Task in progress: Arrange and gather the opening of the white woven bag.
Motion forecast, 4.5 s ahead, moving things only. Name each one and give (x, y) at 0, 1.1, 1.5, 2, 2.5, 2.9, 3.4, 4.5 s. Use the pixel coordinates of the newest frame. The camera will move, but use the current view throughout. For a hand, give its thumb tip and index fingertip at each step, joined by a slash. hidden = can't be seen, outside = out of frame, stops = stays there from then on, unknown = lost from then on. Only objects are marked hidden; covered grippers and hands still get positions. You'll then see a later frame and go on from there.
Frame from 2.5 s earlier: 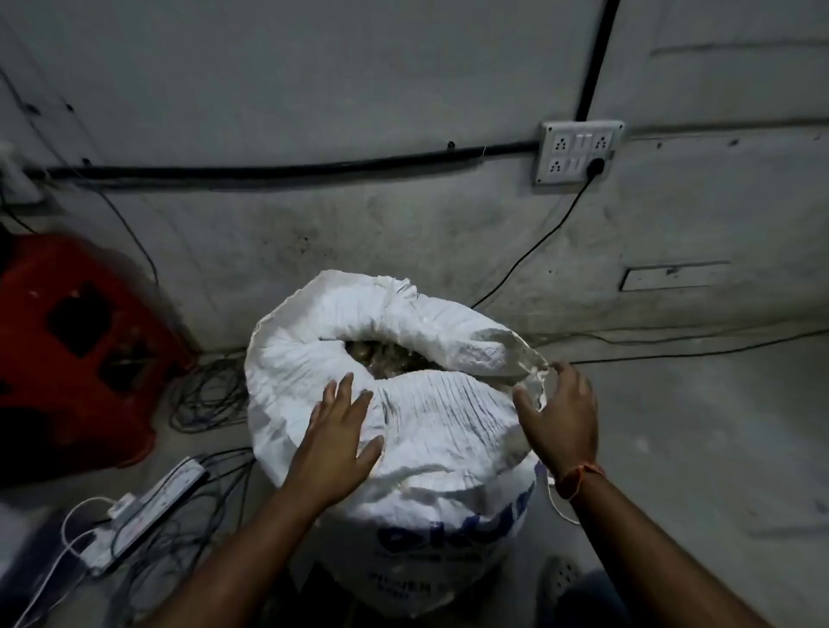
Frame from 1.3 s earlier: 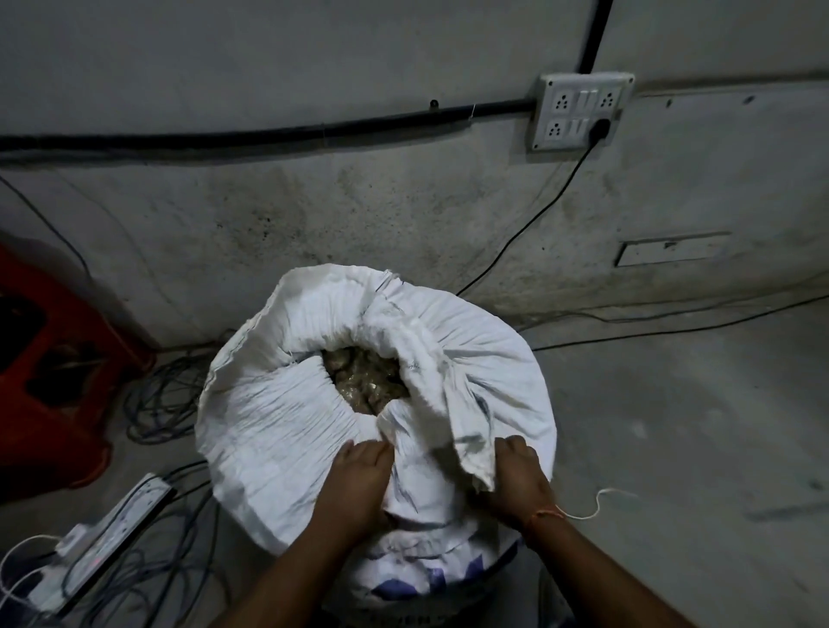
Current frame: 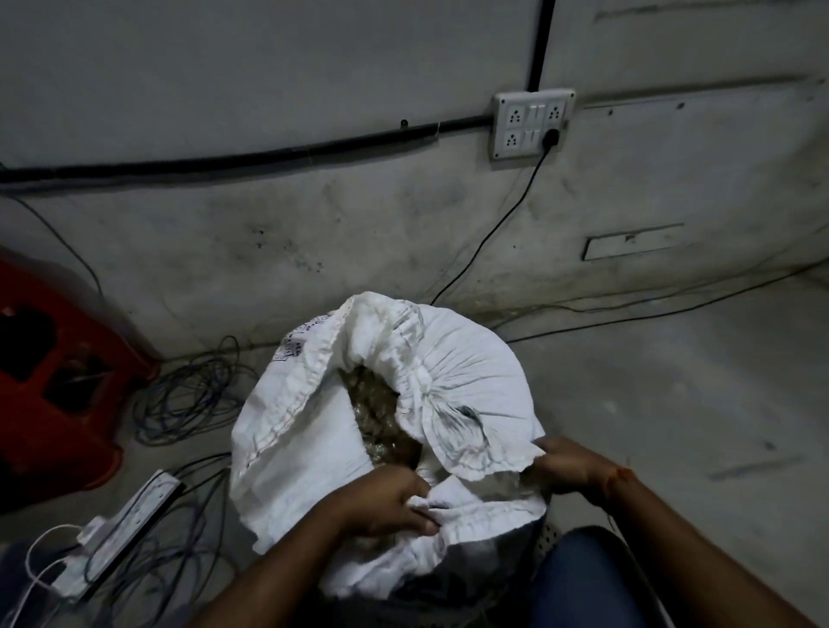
white woven bag: (389, 453) (400, 474) (401, 460) (400, 454) (401, 440) (397, 435) (397, 434) (392, 408)
left hand: (436, 525)/(416, 514) (491, 381)/(475, 271) (452, 297)/(437, 285) (438, 306)/(419, 282) (402, 281)/(392, 281) (460, 355)/(456, 270) (435, 352)/(429, 348) (399, 315)/(421, 314)
right hand: (524, 487)/(524, 480) (540, 322)/(518, 310) (518, 263)/(502, 255) (502, 295)/(489, 276) (539, 273)/(517, 251) (545, 286)/(522, 263) (586, 336)/(551, 306) (538, 333)/(520, 319)

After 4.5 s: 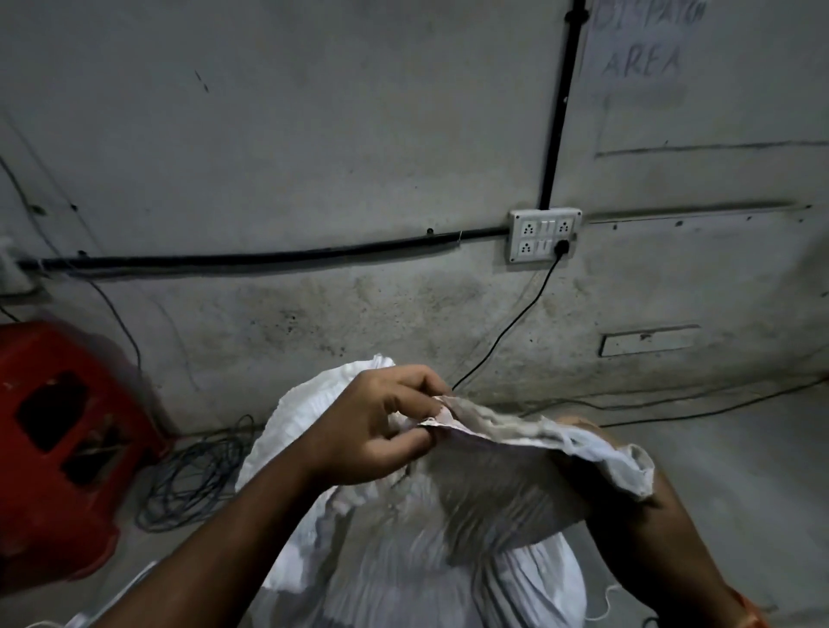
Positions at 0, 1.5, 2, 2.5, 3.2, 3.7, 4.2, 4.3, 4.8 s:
white woven bag: (421, 518) (415, 509) (399, 477) (404, 498) (402, 493) (391, 485) (399, 491) (400, 499) (401, 490)
left hand: (432, 422)/(452, 423) (401, 398)/(397, 410) (431, 352)/(414, 365) (415, 454)/(430, 435) (387, 422)/(411, 416) (397, 396)/(380, 405) (383, 453)/(383, 445) (372, 467)/(376, 457) (388, 407)/(383, 400)

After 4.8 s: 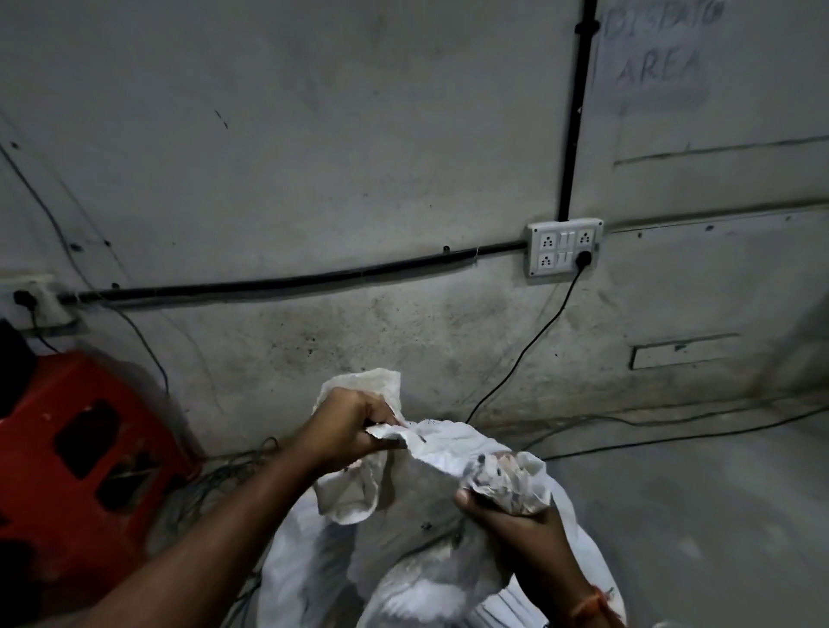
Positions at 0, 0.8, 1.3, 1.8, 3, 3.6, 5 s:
white woven bag: (421, 531) (412, 511) (417, 506) (426, 487) (397, 481) (392, 514) (435, 517)
left hand: (405, 440)/(400, 432) (366, 453)/(385, 389) (405, 477)/(438, 385) (392, 406)/(402, 396) (392, 401)/(386, 384) (426, 498)/(387, 417) (431, 430)/(428, 408)
right hand: (453, 515)/(466, 468) (430, 452)/(441, 422) (444, 458)/(454, 428) (444, 465)/(458, 432) (386, 414)/(400, 384) (362, 390)/(373, 376) (397, 500)/(445, 424)

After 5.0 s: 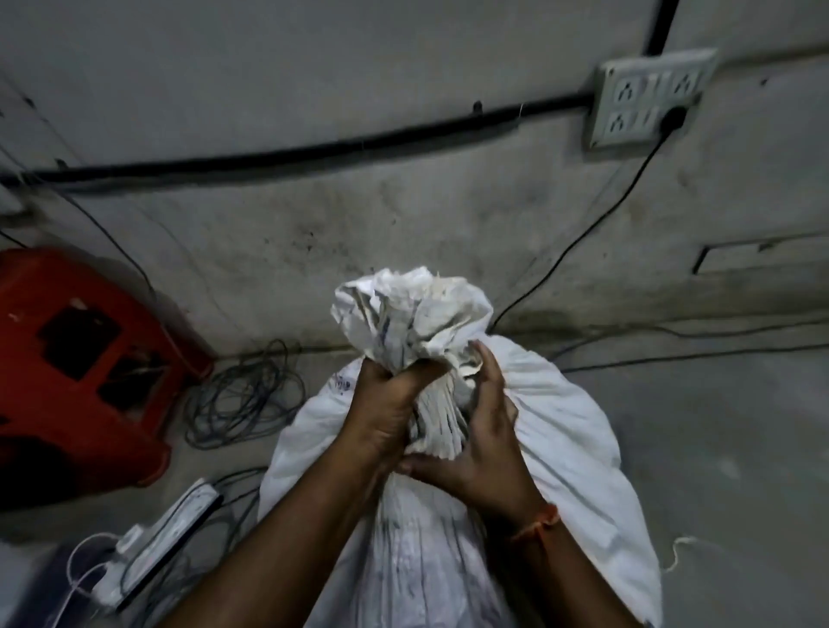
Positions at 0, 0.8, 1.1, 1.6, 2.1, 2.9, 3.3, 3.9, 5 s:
white woven bag: (447, 479) (460, 491) (463, 488) (461, 483) (454, 479) (442, 482) (447, 477) (445, 480) (453, 489)
left hand: (447, 359)/(443, 327) (480, 491)/(421, 381) (475, 484)/(431, 389) (462, 451)/(433, 393) (443, 427)/(437, 411) (442, 393)/(440, 396) (447, 407)/(450, 394) (461, 538)/(412, 411) (428, 451)/(420, 441)
right hand: (393, 456)/(467, 349) (419, 409)/(424, 398) (410, 397)/(417, 387) (421, 394)/(422, 385) (413, 422)/(424, 393) (411, 504)/(440, 403) (402, 462)/(436, 397) (418, 475)/(429, 442) (409, 440)/(444, 414)

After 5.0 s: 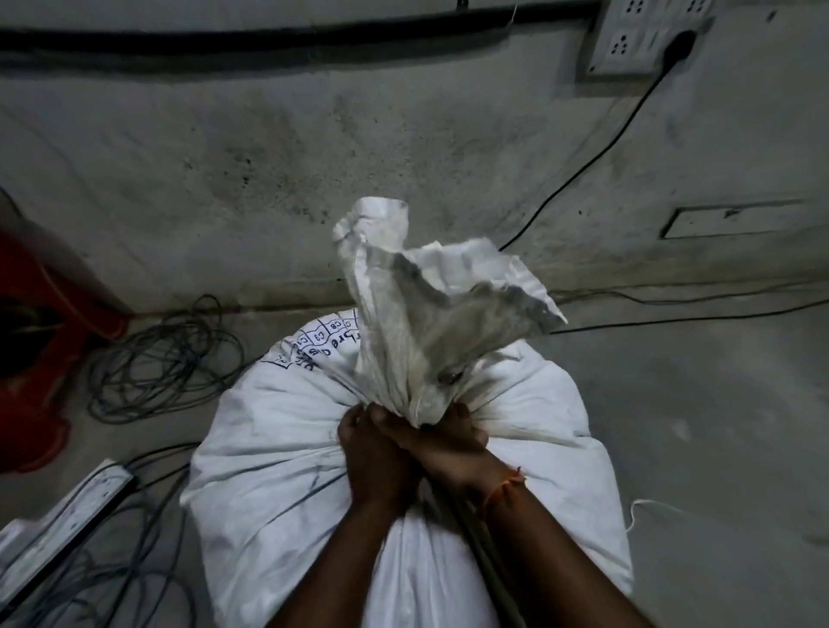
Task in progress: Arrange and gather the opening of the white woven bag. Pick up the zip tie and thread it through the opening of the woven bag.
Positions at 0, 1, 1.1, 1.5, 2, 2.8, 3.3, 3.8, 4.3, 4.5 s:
white woven bag: (412, 460) (376, 437) (376, 437) (376, 437) (376, 437) (376, 437) (376, 437) (376, 437) (385, 438) (384, 437)
white zip tie: (632, 521) (632, 521) (632, 521) (632, 521) (613, 530) (727, 480) (674, 459) (567, 442) (574, 430) (570, 425)
left hand: (394, 424)/(383, 411) (612, 499)/(594, 451) (715, 523)/(714, 488) (727, 567)/(721, 554) (620, 534)/(609, 527) (695, 469)/(704, 469) (660, 479)/(673, 476) (538, 480)/(538, 451) (463, 381)/(345, 378) (437, 366)/(388, 378)
right hand: (374, 411)/(415, 380) (653, 498)/(638, 445) (745, 507)/(709, 474) (731, 562)/(722, 548) (599, 547)/(599, 523) (734, 501)/(717, 482) (679, 443)/(673, 441) (569, 419)/(572, 425) (574, 409)/(577, 414) (570, 411)/(571, 417)

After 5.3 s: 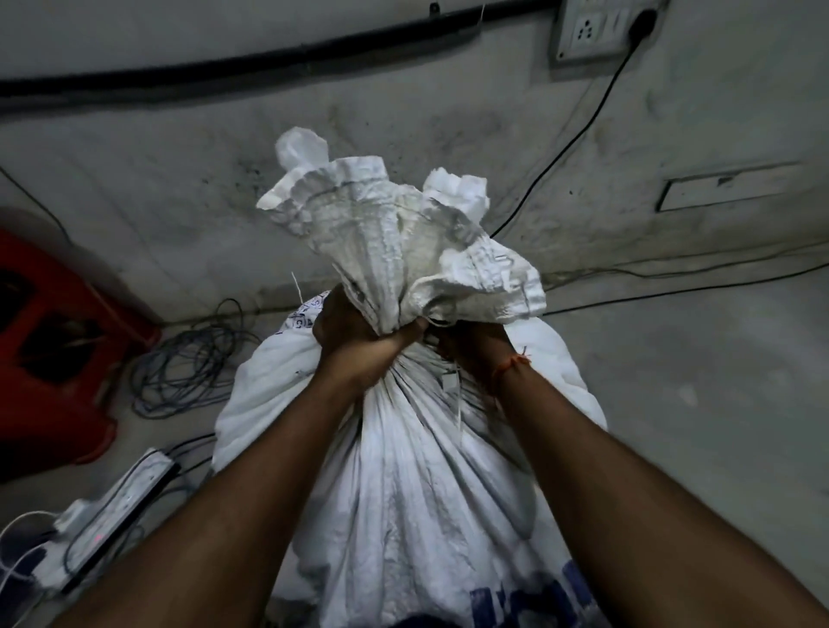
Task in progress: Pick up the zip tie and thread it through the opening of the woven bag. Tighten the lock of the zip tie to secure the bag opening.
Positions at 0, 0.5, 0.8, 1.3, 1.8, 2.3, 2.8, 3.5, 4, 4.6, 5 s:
white woven bag: (405, 419) (411, 421) (415, 426) (411, 431) (410, 432) (393, 438) stops
white zip tie: (472, 421) (428, 454) (430, 454) (430, 453) (392, 418) (402, 427) (382, 446) (382, 443) (386, 432) (386, 426) (385, 424)

